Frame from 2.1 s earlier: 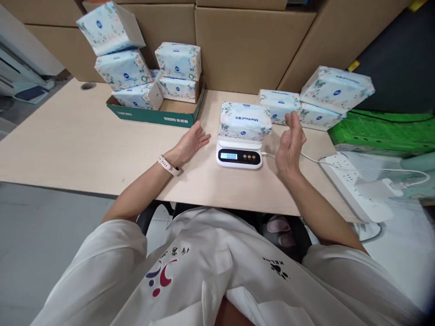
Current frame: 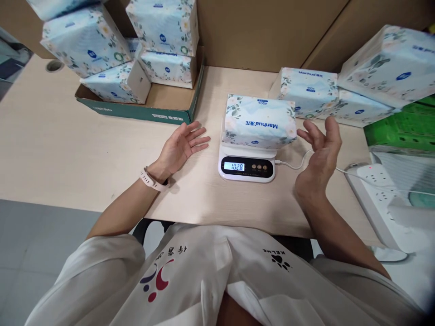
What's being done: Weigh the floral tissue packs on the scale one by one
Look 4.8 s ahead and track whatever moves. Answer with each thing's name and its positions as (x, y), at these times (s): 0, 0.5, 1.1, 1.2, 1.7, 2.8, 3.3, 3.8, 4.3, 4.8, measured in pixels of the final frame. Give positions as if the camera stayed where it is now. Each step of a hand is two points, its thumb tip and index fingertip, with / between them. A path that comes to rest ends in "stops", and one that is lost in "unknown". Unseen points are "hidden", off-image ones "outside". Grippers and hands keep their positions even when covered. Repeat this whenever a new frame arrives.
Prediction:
floral tissue pack: (260, 121) (260, 121) (256, 123) (263, 116) (316, 61) (334, 55) (338, 51) stops
floral tissue pack: (164, 24) (164, 24) (164, 24) (164, 24) (164, 24) (164, 24) (164, 24) (178, 18) (258, 103) (259, 122)
left hand: (189, 117)/(203, 125) (189, 119)/(205, 126) (224, 129)/(226, 111) (241, 120)/(240, 96) (302, 93)/(293, 29) (297, 96)/(290, 36) unknown
right hand: (323, 155)/(328, 116) (308, 149)/(315, 116) (281, 147)/(293, 114) (280, 140)/(297, 106) (311, 85)/(349, 42) (379, 63)/(418, 13) outside/(200, 3) outside (317, 118)/(289, 102) (320, 141)/(302, 115)

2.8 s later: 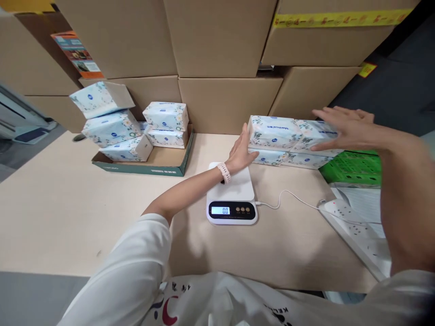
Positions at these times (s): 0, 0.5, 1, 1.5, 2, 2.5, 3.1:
floral tissue pack: (166, 116) (166, 116) (177, 117) (230, 162) (233, 174) stops
right hand: (303, 135)/(311, 112) (190, 97)/(190, 109) (195, 100)/(181, 110) (269, 172)/(252, 159) (277, 187)/(263, 168) (305, 186)/(286, 164) (294, 188)/(274, 167)

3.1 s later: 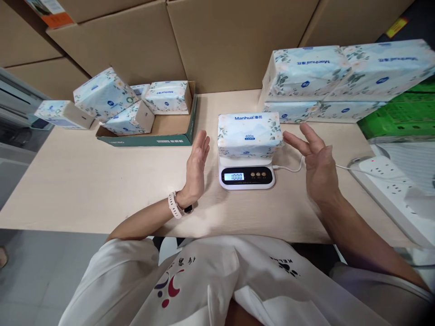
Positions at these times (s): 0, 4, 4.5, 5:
floral tissue pack: (105, 95) (112, 94) (243, 120) (245, 137)
left hand: (198, 145)/(205, 127) (69, 84)/(87, 79) unknown

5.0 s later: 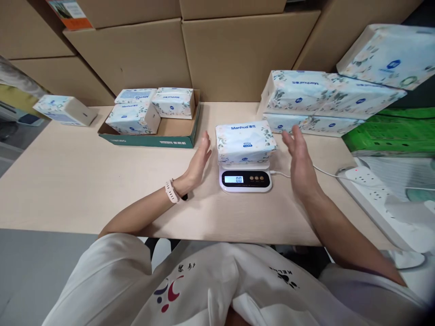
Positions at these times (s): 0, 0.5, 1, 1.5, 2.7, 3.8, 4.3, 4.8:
floral tissue pack: (245, 143) (245, 143) (245, 143) (245, 143) (243, 143) (325, 67) stops
floral tissue pack: (133, 119) (133, 119) (133, 119) (133, 119) (133, 119) (133, 119) (149, 122) (149, 83)
left hand: (204, 133)/(209, 125) (192, 141)/(203, 138) (194, 142)/(205, 140) (194, 142)/(206, 140) (208, 140)/(222, 132) (132, 80)/(130, 78) unknown
right hand: (298, 141)/(291, 124) (338, 143)/(310, 129) (332, 142)/(303, 132) (335, 142)/(304, 133) (273, 153)/(267, 133) (253, 102)/(253, 84) (163, 106)/(166, 113) unknown

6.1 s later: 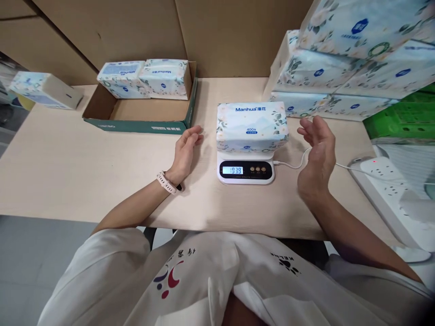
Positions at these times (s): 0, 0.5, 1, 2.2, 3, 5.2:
left hand: (196, 132)/(199, 129) (196, 134)/(199, 130) (196, 134)/(200, 130) (196, 134)/(199, 130) (207, 137)/(214, 123) (351, 8)/outside
right hand: (317, 145)/(313, 115) (321, 143)/(308, 116) (319, 144)/(302, 119) (310, 143)/(301, 117) (286, 141)/(265, 132) unknown

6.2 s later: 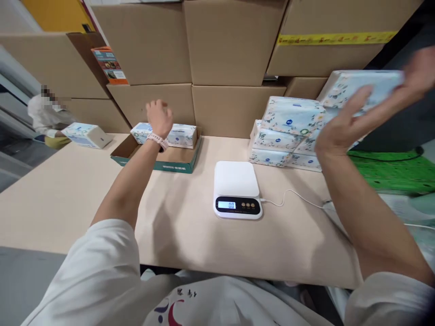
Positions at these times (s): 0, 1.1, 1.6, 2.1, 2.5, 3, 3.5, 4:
floral tissue pack: (182, 136) (182, 137) (184, 118) (241, 165) stops
left hand: (174, 108)/(172, 105) (176, 125)/(173, 127) unknown
right hand: (371, 88)/(399, 63) (187, 131)/(190, 132) (199, 112)/(201, 102) (262, 172)/(261, 158) (296, 177)/(291, 158) (293, 180)/(277, 165) (295, 181)/(277, 166) (297, 181)/(276, 166)

